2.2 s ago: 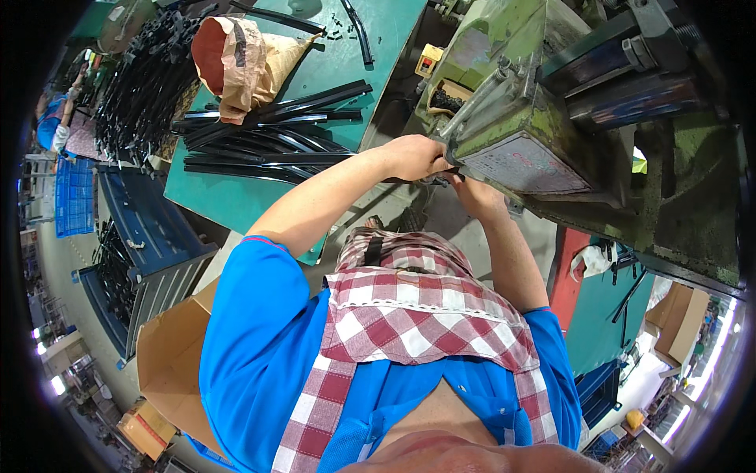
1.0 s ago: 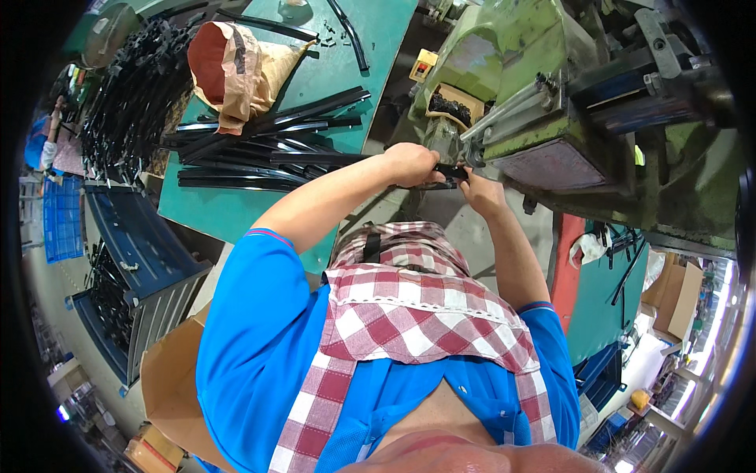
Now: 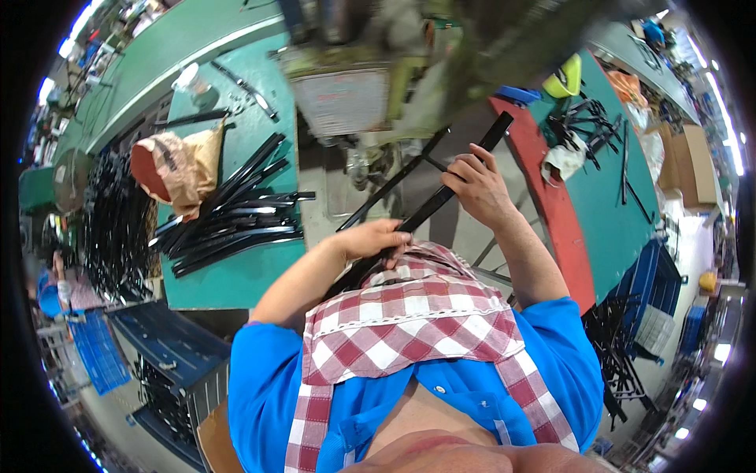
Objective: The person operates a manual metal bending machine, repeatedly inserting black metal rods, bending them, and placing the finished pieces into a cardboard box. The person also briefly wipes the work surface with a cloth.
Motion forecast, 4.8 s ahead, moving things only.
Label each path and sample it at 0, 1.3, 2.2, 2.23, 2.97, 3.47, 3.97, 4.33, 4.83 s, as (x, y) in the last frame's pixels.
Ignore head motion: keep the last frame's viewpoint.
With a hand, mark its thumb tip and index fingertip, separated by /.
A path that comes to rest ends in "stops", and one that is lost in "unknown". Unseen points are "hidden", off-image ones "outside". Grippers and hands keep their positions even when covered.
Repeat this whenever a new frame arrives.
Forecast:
black metal bar with hinged bent rod: (413, 222) (619, 380) (609, 349) (609, 349) hidden hidden hidden hidden hidden
bent black metal rod: hidden hidden hidden hidden hidden hidden (584, 120) (583, 133) (608, 146)
left hand: (409, 235)/(406, 244) (629, 336)/(638, 337) (565, 287)/(570, 282) (560, 284)/(565, 279) (493, 224)/(491, 217) (511, 214)/(507, 206) (488, 206)/(486, 197) (450, 212)/(448, 203) (452, 237)/(448, 228)
right hand: (456, 186)/(448, 182) (652, 435)/(647, 427) (593, 343)/(591, 340) (594, 339)/(593, 336) (575, 134)/(576, 126) (573, 127)/(574, 125) (573, 146)/(574, 143) (578, 154)/(585, 144) (598, 163)/(594, 164)

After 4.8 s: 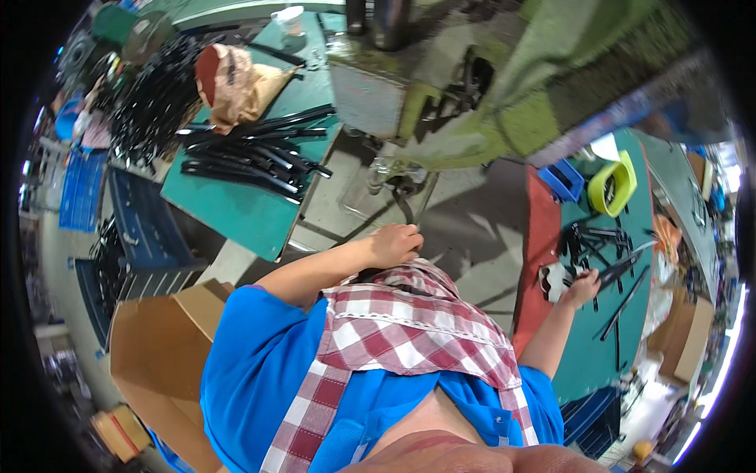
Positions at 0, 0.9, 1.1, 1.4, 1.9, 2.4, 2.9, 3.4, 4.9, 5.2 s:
bent black metal rod: (612, 271) (326, 240) (297, 221) (326, 164) (375, 141) (363, 122) (342, 112) (346, 123) (321, 133) (329, 146)
left hand: (418, 258)/(420, 248) (400, 244)/(408, 241) (397, 228)/(400, 225) (379, 152)/(379, 148) (417, 112)/(417, 116) (416, 115)/(416, 119) (407, 112)/(408, 112) (386, 156)/(378, 153) (384, 161)/(379, 157) (282, 173)/(283, 170)
right hand: (593, 280)/(589, 280) (395, 244)/(388, 244) (399, 223)/(395, 220) (427, 206)/(416, 224) (449, 221)/(441, 234) (437, 207)/(429, 222) (419, 196)/(413, 210) (402, 184)/(402, 200) (396, 171)/(392, 184) (411, 178)/(409, 188)

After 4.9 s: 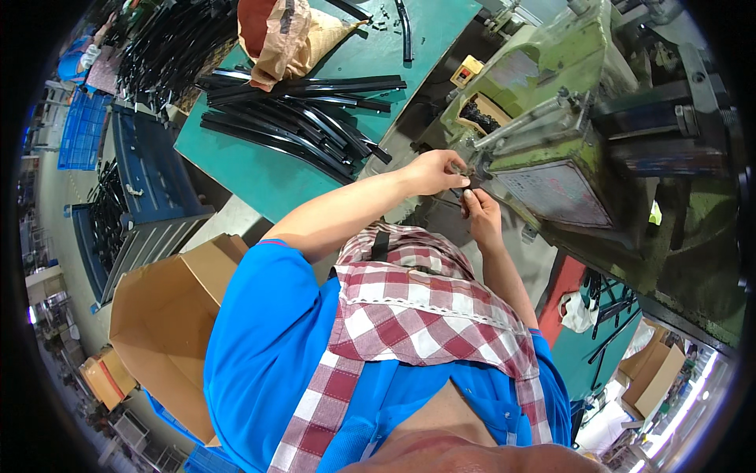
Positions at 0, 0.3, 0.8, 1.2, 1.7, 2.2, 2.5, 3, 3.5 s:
bent black metal rod: (464, 201) (452, 200) (446, 188) stops
long black metal bar: (276, 145) (283, 145) (324, 167) (391, 188) (414, 157) (422, 145) (428, 154) (438, 153) (452, 177)
left hand: (462, 182)/(454, 172) (328, 160)/(329, 156) (349, 186)/(359, 171) (419, 207)/(421, 192) (434, 175)/(430, 168) (450, 165)/(441, 156) (447, 164)/(443, 159) (459, 168)/(444, 158) (454, 181)/(444, 164)
right hand: (468, 191)/(461, 202) (477, 196)/(471, 203) (492, 202)/(496, 198) (466, 228)/(474, 208) (494, 215)/(503, 200) (507, 215)/(511, 202) (510, 220)/(515, 201) (519, 221)/(527, 204) (492, 211)/(505, 193)

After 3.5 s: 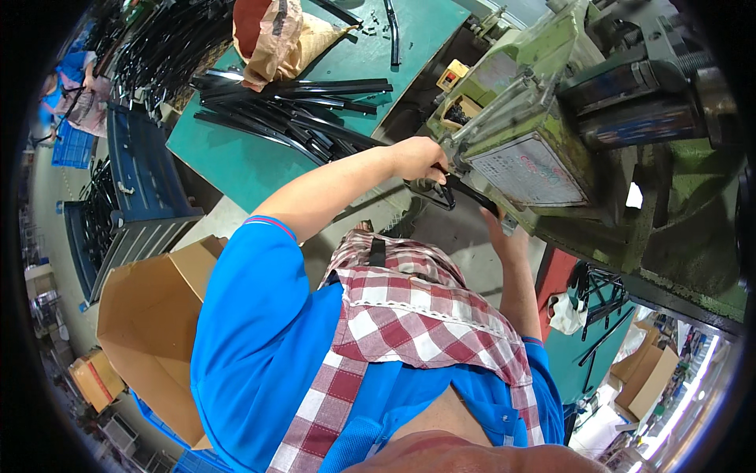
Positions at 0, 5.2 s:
long black metal bar: (443, 177) (442, 241)
left hand: (444, 183)/(434, 167) (466, 134)/(466, 132)
right hand: (482, 213)/(495, 195) (448, 255)/(446, 240)

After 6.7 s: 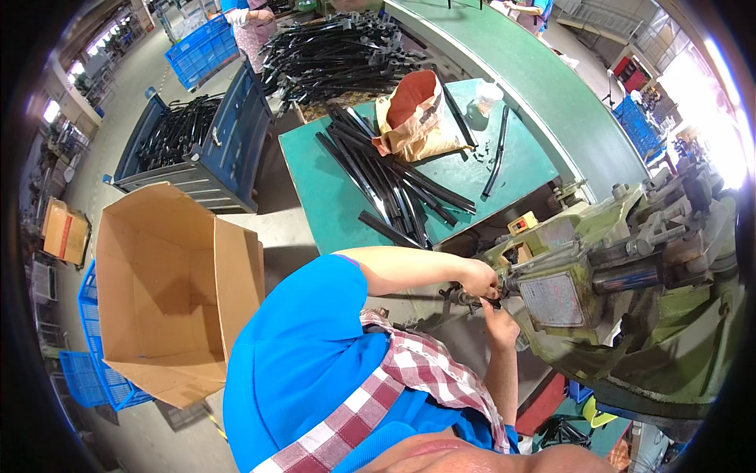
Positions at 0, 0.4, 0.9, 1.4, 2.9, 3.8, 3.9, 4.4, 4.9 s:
bent black metal rod: (463, 300) (463, 300) hidden hidden (471, 281) hidden hidden hidden (446, 384)
long black metal bar: (416, 251) (409, 250) (410, 238) (429, 232) (427, 220) (393, 386) (375, 386) (415, 422) (445, 337)
left hand: (495, 298)/(487, 293) (488, 300)/(480, 294) (482, 287)/(488, 286) (481, 277)/(477, 266) (457, 260)/(458, 248) (370, 388)/(367, 379) (360, 393)/(352, 384) (409, 432)/(414, 415) (421, 351)/(430, 332)
right hand: (482, 301)/(503, 294) (474, 301)/(493, 296) (478, 289)/(490, 288) (473, 276)/(487, 270) (488, 298)/(497, 299) (432, 361)/(435, 357) (429, 354)/(431, 352) (445, 386)/(445, 383) (445, 413)/(440, 417)

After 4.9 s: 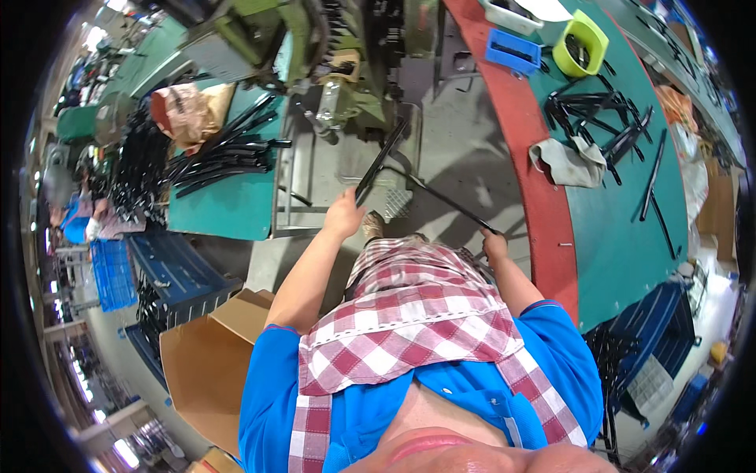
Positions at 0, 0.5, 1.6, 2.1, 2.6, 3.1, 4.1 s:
bent black metal rod: (455, 207) (452, 162) (355, 196) (332, 167) (351, 162) (357, 172) (319, 163)
long black metal bar: (369, 177) (364, 196) (294, 202) (304, 150) (316, 147) (328, 144) (292, 151)
left hand: (366, 209)/(355, 189) (364, 202)/(358, 192) (343, 194)/(346, 194) (324, 71)/(328, 70) (340, 64)/(345, 65) (339, 66)/(343, 69) (299, 103)/(300, 101)
right hand: (483, 228)/(485, 237) (478, 176)/(481, 159) (355, 201)/(366, 198) (326, 171)/(339, 169) (344, 165)/(354, 163) (350, 177)/(360, 174) (318, 167)/(325, 160)

